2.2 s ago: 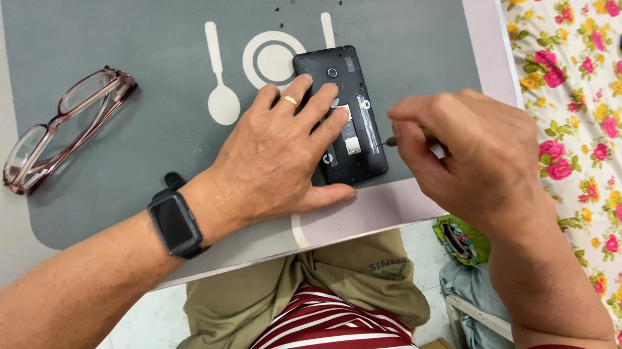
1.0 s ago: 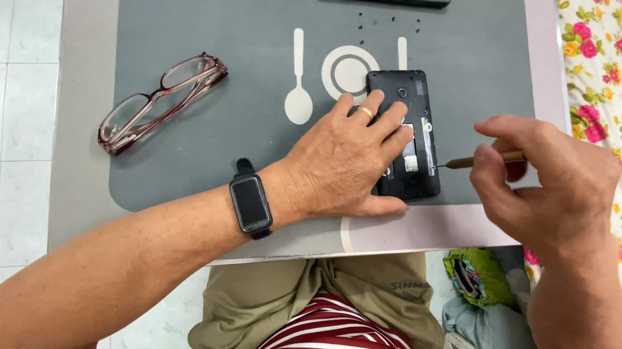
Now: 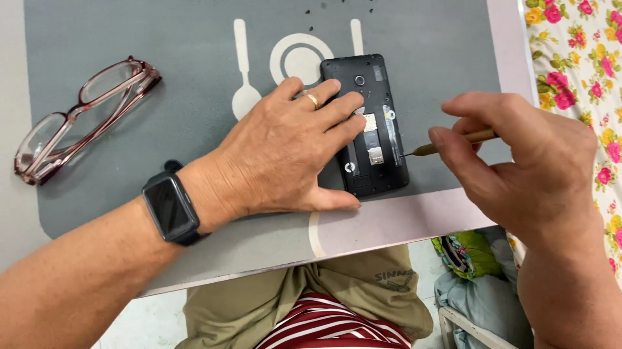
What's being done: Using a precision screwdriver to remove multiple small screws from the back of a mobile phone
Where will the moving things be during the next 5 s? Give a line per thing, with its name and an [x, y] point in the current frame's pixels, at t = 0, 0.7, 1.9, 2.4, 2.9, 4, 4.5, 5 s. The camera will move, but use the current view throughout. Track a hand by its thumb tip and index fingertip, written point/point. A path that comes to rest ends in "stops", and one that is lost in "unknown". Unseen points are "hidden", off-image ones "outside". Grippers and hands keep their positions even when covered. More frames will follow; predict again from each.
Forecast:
brass precision screwdriver: [467, 139] [464, 138] [464, 141] [465, 141] [470, 141] [458, 144] [454, 147] [461, 144]
left hand: [357, 208]/[358, 118] [354, 203]/[354, 118] [357, 203]/[348, 122] [356, 203]/[347, 122] [355, 203]/[349, 119] [355, 203]/[348, 122] [374, 207]/[368, 115] [373, 199]/[371, 114]
right hand: [442, 123]/[451, 110] [435, 123]/[440, 114] [454, 132]/[439, 118] [449, 128]/[442, 116] [451, 130]/[442, 116] [439, 139]/[433, 116] [440, 145]/[426, 113] [444, 135]/[433, 119]

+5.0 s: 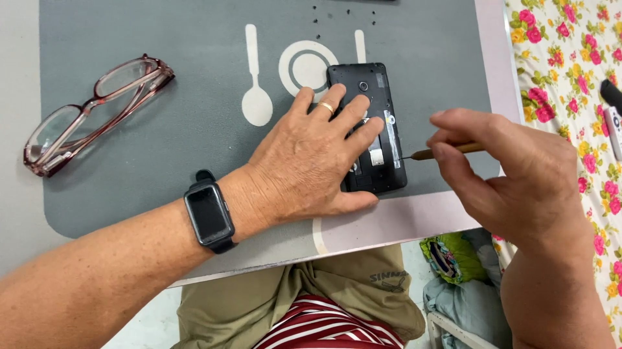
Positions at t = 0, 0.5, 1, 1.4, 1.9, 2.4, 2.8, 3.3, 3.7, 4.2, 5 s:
brass precision screwdriver: [461, 148] [459, 152] [459, 150] [459, 152] [434, 166] [456, 161] [459, 165] [460, 164] [465, 163] [464, 162] [433, 163]
left hand: [375, 200]/[376, 119] [367, 201]/[372, 125] [367, 201]/[375, 126] [394, 220]/[415, 144] [363, 208]/[366, 115] [362, 212]/[358, 117] [357, 217]/[360, 118] [357, 213]/[358, 120] stops
right hand: [444, 140]/[435, 124] [447, 147]/[436, 122] [445, 141]/[435, 122] [448, 143]/[438, 133] [450, 153]/[445, 154] [446, 153]/[432, 138] [451, 152]/[437, 143] [450, 148]/[436, 142] [447, 146]/[441, 141] [445, 145]/[447, 141] [452, 147]/[439, 143]

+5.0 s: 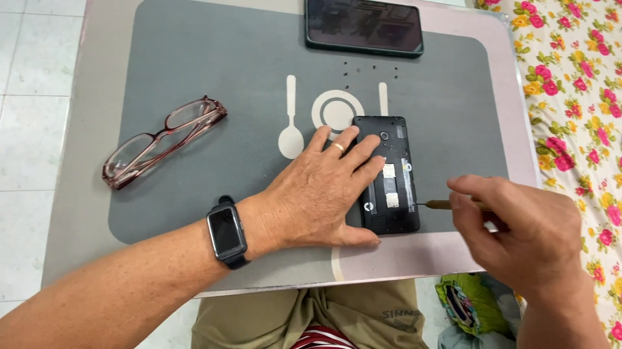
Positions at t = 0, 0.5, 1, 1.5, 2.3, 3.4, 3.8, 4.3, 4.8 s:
brass precision screwdriver: [449, 205] [478, 203] [476, 205] [475, 206] [477, 208] [477, 207] [448, 206] [473, 208] [450, 208]
left hand: [377, 244]/[380, 157] [376, 246]/[380, 158] [376, 247]/[379, 159] [359, 248]/[379, 161] [355, 234]/[344, 152] [365, 240]/[371, 174] stops

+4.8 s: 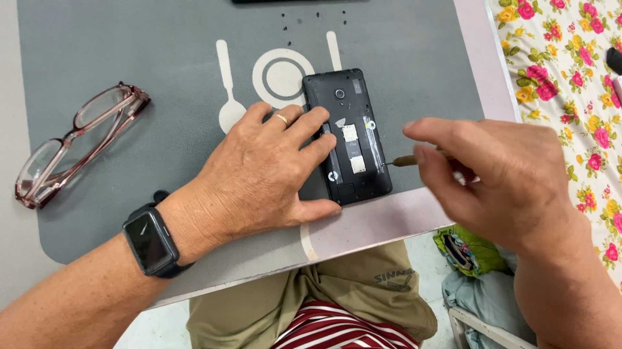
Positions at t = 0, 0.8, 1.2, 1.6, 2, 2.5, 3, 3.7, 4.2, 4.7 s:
brass precision screwdriver: [411, 160] [438, 154] [437, 154] [442, 152] [441, 151] [445, 151] [409, 156] [419, 161] stops
left hand: [336, 211]/[324, 140] [336, 209]/[325, 139] [336, 208]/[324, 138] [337, 209]/[325, 138] [338, 209]/[324, 137] [338, 209]/[324, 138] [348, 186]/[332, 129] [318, 25]/[312, 37] [322, 25]/[314, 41] outside
right hand: [430, 142]/[412, 134] [429, 146]/[412, 131] [420, 144]/[415, 131] [421, 136]/[418, 129] [424, 136]/[417, 128] [422, 133]/[419, 127] [425, 136]/[418, 125] [434, 144]/[425, 134] [430, 146]/[423, 136] [436, 149]/[420, 134]

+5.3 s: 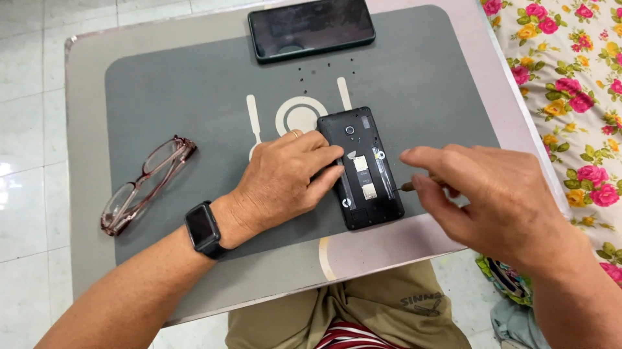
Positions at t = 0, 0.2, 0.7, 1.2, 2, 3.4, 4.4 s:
brass precision screwdriver: [434, 181] [408, 188] [439, 182] [446, 178] [442, 180] [442, 88] [408, 72]
tiny black screw: hidden hidden [392, 194] [392, 194] [389, 195] [390, 112] [365, 91]
left hand: [337, 166]/[339, 155] [337, 167]/[340, 154] [337, 168]/[337, 159] [341, 170]/[328, 165] [342, 173]/[328, 164] [338, 170]/[339, 155] [353, 96]/[339, 104]
right hand: [425, 173]/[409, 158] [416, 180]/[407, 157] [438, 177]/[415, 158] [429, 164]/[421, 155] [439, 174]/[422, 156] [458, 78]/[464, 48] [422, 65]/[420, 38]

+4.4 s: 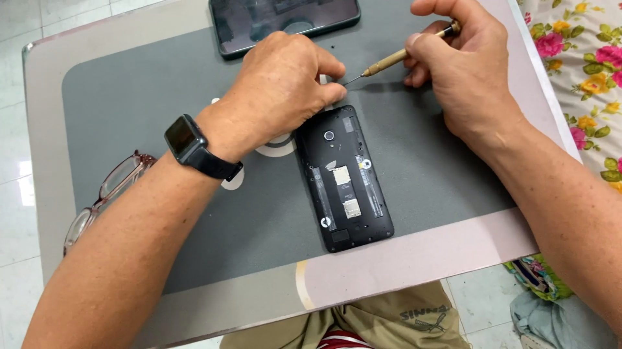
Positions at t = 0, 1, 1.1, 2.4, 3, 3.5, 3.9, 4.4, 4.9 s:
brass precision screwdriver: [400, 55] [420, 47] [419, 45] hidden [504, 171] [394, 264] [386, 268] [376, 272] [377, 270]
left hand: [335, 89]/[318, 99] [326, 17]/[305, 43] outside/[254, 23] [316, 185]/[295, 149] [317, 194]/[296, 150] [295, 165]/[284, 151] stops
right hand: [416, 45]/[414, 11] [435, 35]/[437, 1] [434, 30]/outside [528, 48]/[527, 60] [522, 149]/[516, 166] [369, 242]/[373, 227] [361, 240]/[369, 233] [352, 241]/[356, 242] [356, 238]/[357, 240]

